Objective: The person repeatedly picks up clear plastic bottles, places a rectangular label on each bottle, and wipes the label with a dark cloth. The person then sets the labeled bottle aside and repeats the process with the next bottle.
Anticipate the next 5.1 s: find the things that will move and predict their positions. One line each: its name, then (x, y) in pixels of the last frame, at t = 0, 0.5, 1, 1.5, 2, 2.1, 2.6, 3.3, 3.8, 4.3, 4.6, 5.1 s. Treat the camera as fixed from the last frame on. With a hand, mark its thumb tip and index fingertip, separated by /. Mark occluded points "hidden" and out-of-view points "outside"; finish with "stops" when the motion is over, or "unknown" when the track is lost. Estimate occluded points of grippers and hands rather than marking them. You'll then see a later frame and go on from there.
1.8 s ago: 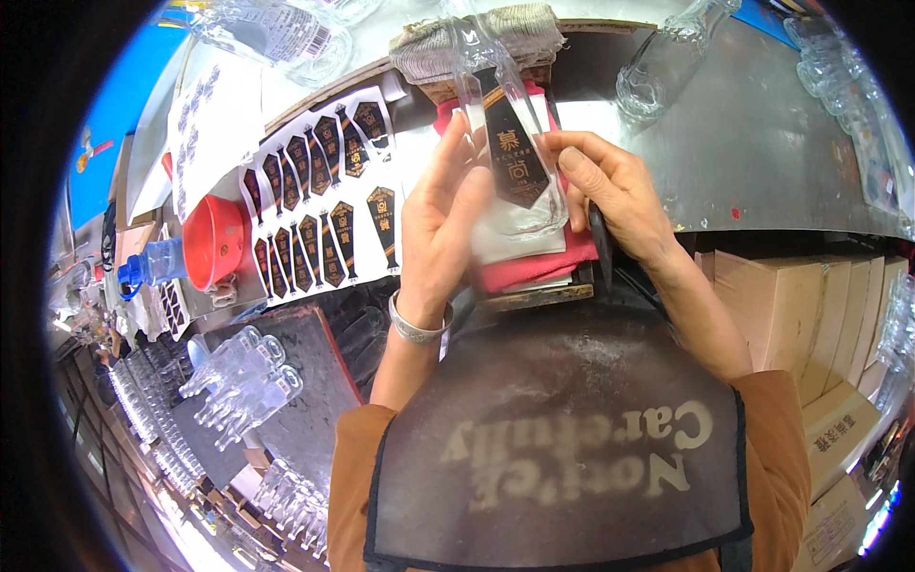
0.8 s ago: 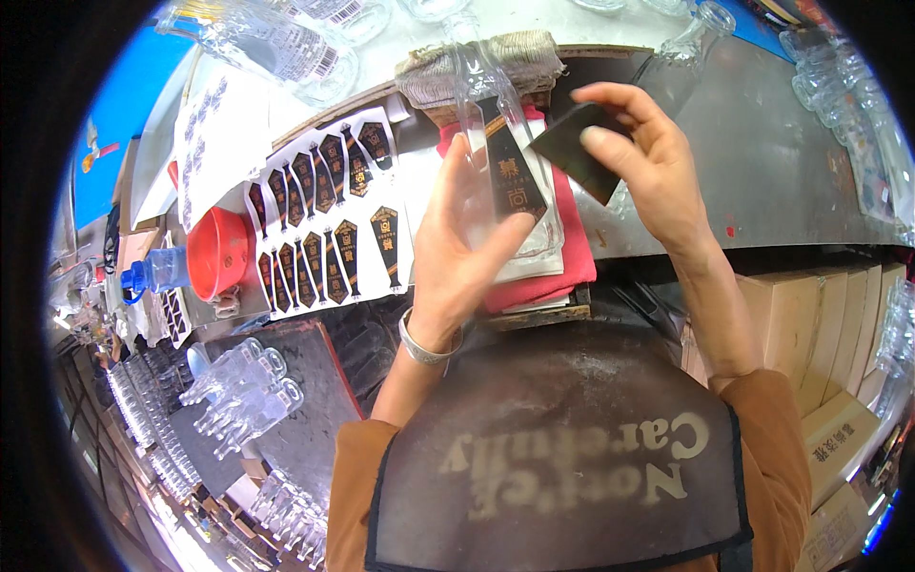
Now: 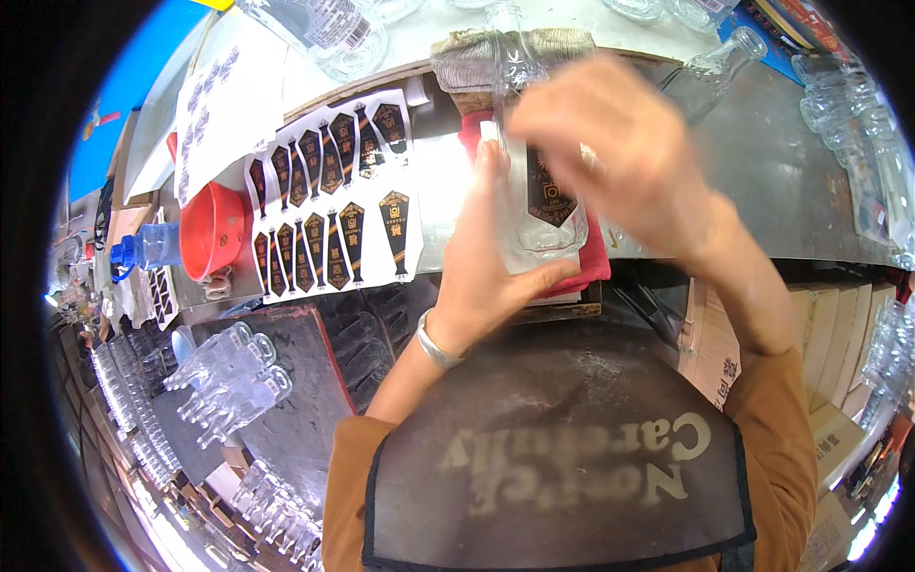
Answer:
clear bottle: (532, 164) (535, 152) (524, 163) (531, 154) (528, 160) (524, 161) (530, 165) (533, 163) (522, 119) (521, 134) (522, 161) (529, 143)
flat black wiping pad: hidden hidden (614, 221) (590, 45) (614, 176) (599, 200) (595, 191) (572, 71) (573, 141) (569, 222) (565, 271) (631, 277)
left hand: (562, 245)/(484, 138) (545, 256)/(477, 149) (525, 258)/(469, 157) (502, 178)/(458, 119) (493, 60)/(529, 94) (488, 69)/(518, 102) (487, 74)/(527, 91) (489, 80)/(537, 94) (450, 127)/(462, 108) (504, 255)/(450, 152) (545, 255)/(484, 153) (562, 237)/(470, 134)
right hand: (551, 144)/(521, 121) (562, 264)/(541, 250) (626, 231)/(616, 208) (612, 38)/(593, 9) (601, 95)/(573, 77) (569, 116)/(541, 63) (571, 121)/(521, 65) (592, 73)/(574, 35) (553, 193)/(510, 186) (570, 206)/(535, 187) (607, 280)/(593, 272) (595, 191)/(569, 179)

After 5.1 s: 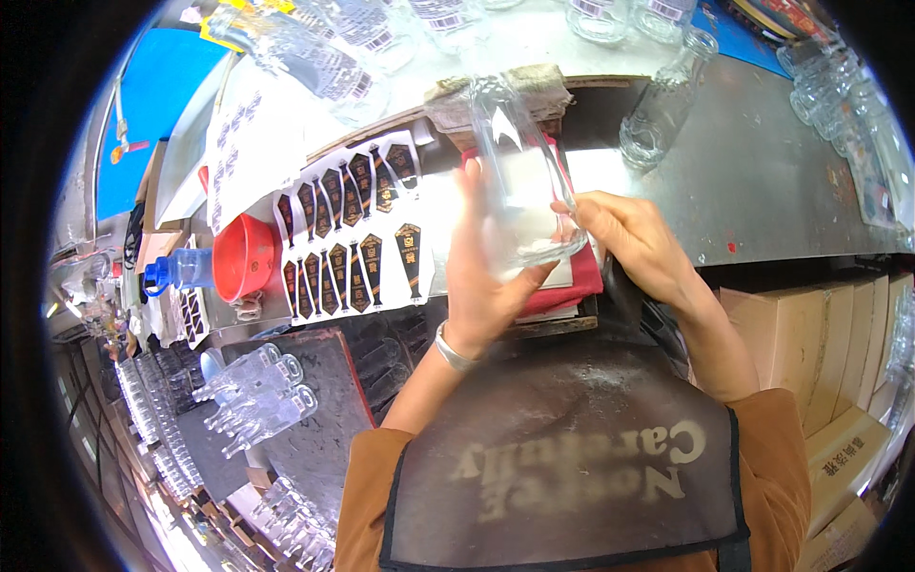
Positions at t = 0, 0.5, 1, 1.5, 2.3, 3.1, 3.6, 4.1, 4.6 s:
flat black wiping pad: (620, 289) (640, 278) (643, 265) (631, 273) (609, 288) (597, 250) (594, 259) (596, 255) (576, 125)
clear barcode label: hidden hidden (252, 183) (306, 172) (520, 178) (519, 176) (519, 182) stops
left hand: (552, 255)/(464, 168) (340, 169)/(284, 153) (286, 182)/(256, 173) (303, 184)/(305, 165) (522, 207)/(520, 143) (497, 192)/(487, 138) (523, 207)/(504, 147) unknown
right hand: (578, 210)/(560, 202) (616, 215)/(610, 190) (622, 201)/(619, 178) (574, 262)/(574, 176) (565, 233)/(562, 173) (547, 176)/(544, 150) (541, 198)/(543, 166) (551, 181)/(545, 161) (573, 132)/(571, 106)

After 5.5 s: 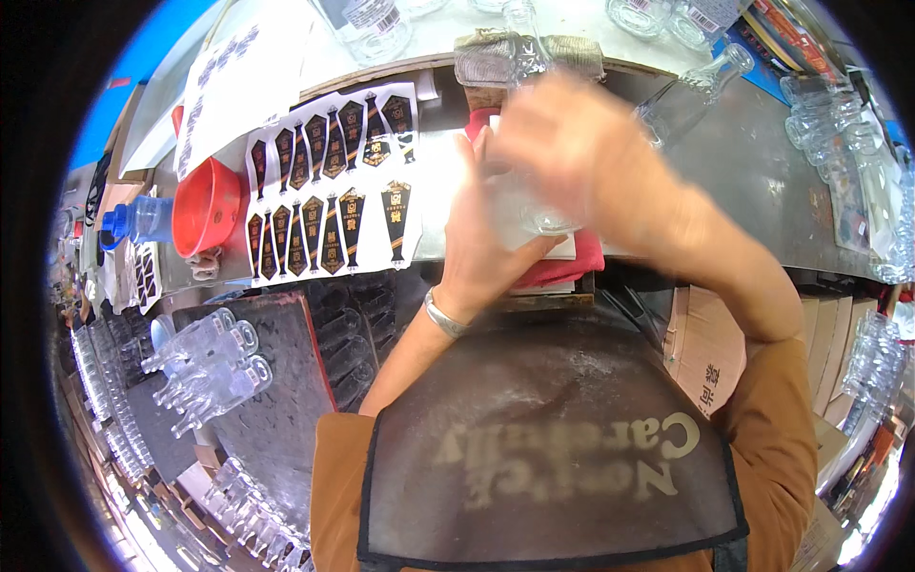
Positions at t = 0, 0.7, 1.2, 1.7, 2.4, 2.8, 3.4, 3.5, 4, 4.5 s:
clear bottle: (532, 179) (530, 131) (540, 141) (550, 142) (666, 223) (772, 110) (734, 50) stops
clear bottle: (691, 97) (691, 97) (691, 97) (691, 97) (691, 97) (691, 97) (691, 97) (691, 97) (619, 126) (533, 136)
flat black wiping pad: hidden (539, 185) (611, 90) (580, 76) (761, 247) (793, 135) (779, 80) (781, 108) (720, 122) (598, 297)
clear barcode label: hidden (522, 140) (534, 152) (543, 150) (699, 122) (753, 120) (732, 62) hidden hidden hidden
left hand: (558, 230)/(473, 127) (518, 237)/(493, 143) (527, 240)/(493, 142) (487, 209)/(444, 120) (630, 275)/(631, 147) (589, 230)/(594, 132) (563, 211)/(559, 127) (560, 213)/(555, 129) (590, 195)/(567, 83) (537, 186)/(490, 125)
right hand: (516, 157)/(510, 145) (563, 172)/(556, 153) (614, 96)/(613, 58) (586, 85)/(582, 63) (715, 241)/(723, 178) (796, 69)/(806, 67) (781, 17)/(795, 10) (774, 27)/(778, 12) (656, 9)/outside (555, 226)/(568, 151)

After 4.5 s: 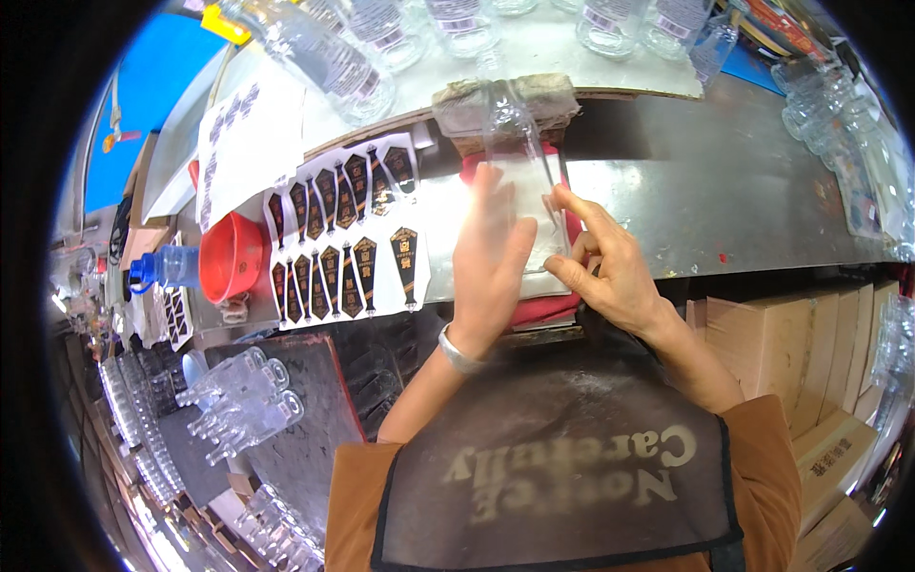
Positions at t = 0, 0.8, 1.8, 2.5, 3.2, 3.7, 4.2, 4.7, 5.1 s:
flat black wiping pad: (598, 326) (636, 342) (595, 199) (603, 284) (612, 291) (605, 292) (606, 293) (607, 293) (622, 259)
black and gold tie-shaped label: (405, 259) hidden (527, 183) (527, 202) stops
left hand: (531, 226)/(484, 169) (390, 293)/(404, 277) (537, 225)/(484, 137) (530, 189)/(516, 119) (500, 206)/(476, 155) (520, 223)/(483, 157) unknown
right hand: (554, 261)/(559, 187) (606, 253)/(587, 243) (543, 122)/(559, 121) (548, 232)/(551, 158) (561, 218)/(551, 172) (553, 224)/(555, 178) (555, 224)/(552, 178) (556, 225)/(552, 178) (576, 179)/(559, 167)

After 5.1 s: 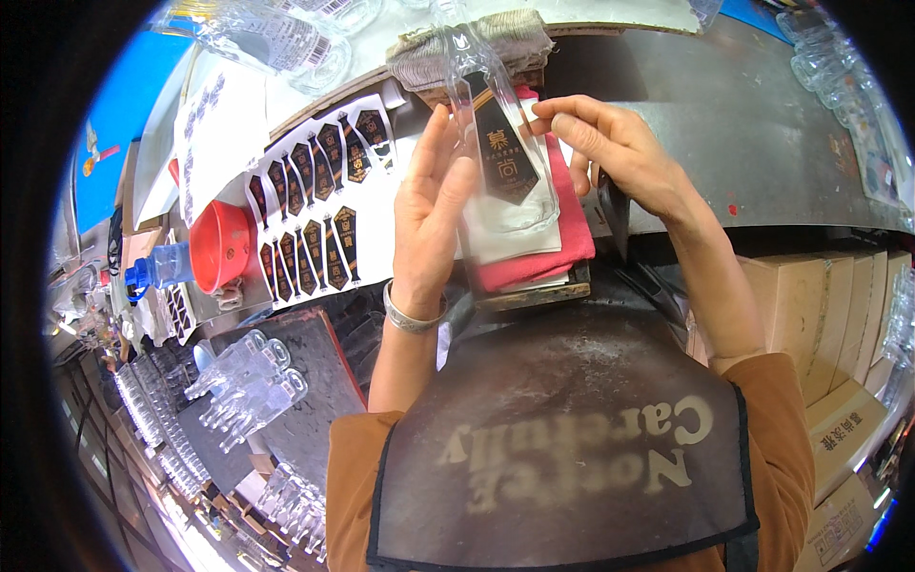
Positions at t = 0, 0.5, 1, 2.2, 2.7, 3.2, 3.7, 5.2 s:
flat black wiping pad: (613, 212) (576, 155) (572, 152) (484, 32) (514, 29) (442, 60) (500, 88) (567, 159)
left hand: (474, 166)/(439, 110) (492, 137)/(459, 72) (496, 138)/(462, 77) (501, 136)/(422, 67) (498, 135)/(416, 66) (507, 155)/(396, 81) (511, 229)/(431, 136) (507, 145)/(456, 53)
right hand: (552, 124)/(536, 114) (487, 68)/(503, 94) (487, 61)/(507, 96) (486, 23)/outside (521, 23)/outside (485, 62)/(447, 34) (537, 111)/(517, 86) (526, 74)/(498, 44)

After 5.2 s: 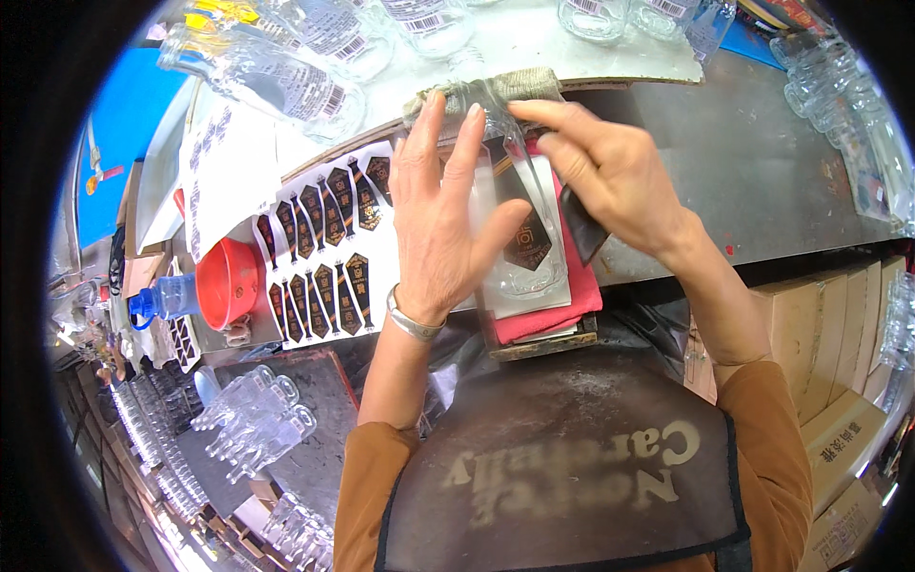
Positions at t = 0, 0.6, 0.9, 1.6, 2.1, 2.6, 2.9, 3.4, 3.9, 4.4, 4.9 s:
clear bottle: (519, 207) (520, 205) (519, 206) (518, 201) (512, 200) (506, 200) (510, 203) (517, 193) (512, 184) (512, 184) (506, 196)
flat black wiping pad: (582, 225) (578, 237) (603, 249) (540, 82) (490, 216) (559, 146) (591, 266) (617, 330) (641, 295) (647, 282) hidden
black and gold tie-shaped label: (522, 223) (525, 224) (523, 225) (522, 213) (516, 211) (511, 208) (516, 213) (511, 197) (513, 195) (513, 195) (505, 204)
clear barcode label: hidden hidden hidden hidden hidden hidden hidden hidden (174, 261) (201, 235) (217, 253)
left hand: (522, 205)/(475, 113) (514, 200)/(474, 113) (511, 188)/(495, 112) (472, 224)/(416, 144) (530, 284)/(442, 198) (513, 287)/(460, 199) (533, 278)/(463, 199) (530, 279)/(477, 200) (407, 238)/(323, 194) (231, 225)/(204, 232) (218, 255)/(223, 247)
right hand: (544, 139)/(517, 106) (546, 159)/(515, 102) (579, 172)/(554, 131) (548, 77)/(529, 42) (518, 208)/(489, 194) (579, 188)/(560, 164) (610, 250)/(589, 245) (573, 255)/(572, 212) (613, 227)/(611, 195) (625, 203)/(623, 179) (576, 284)/(572, 201)

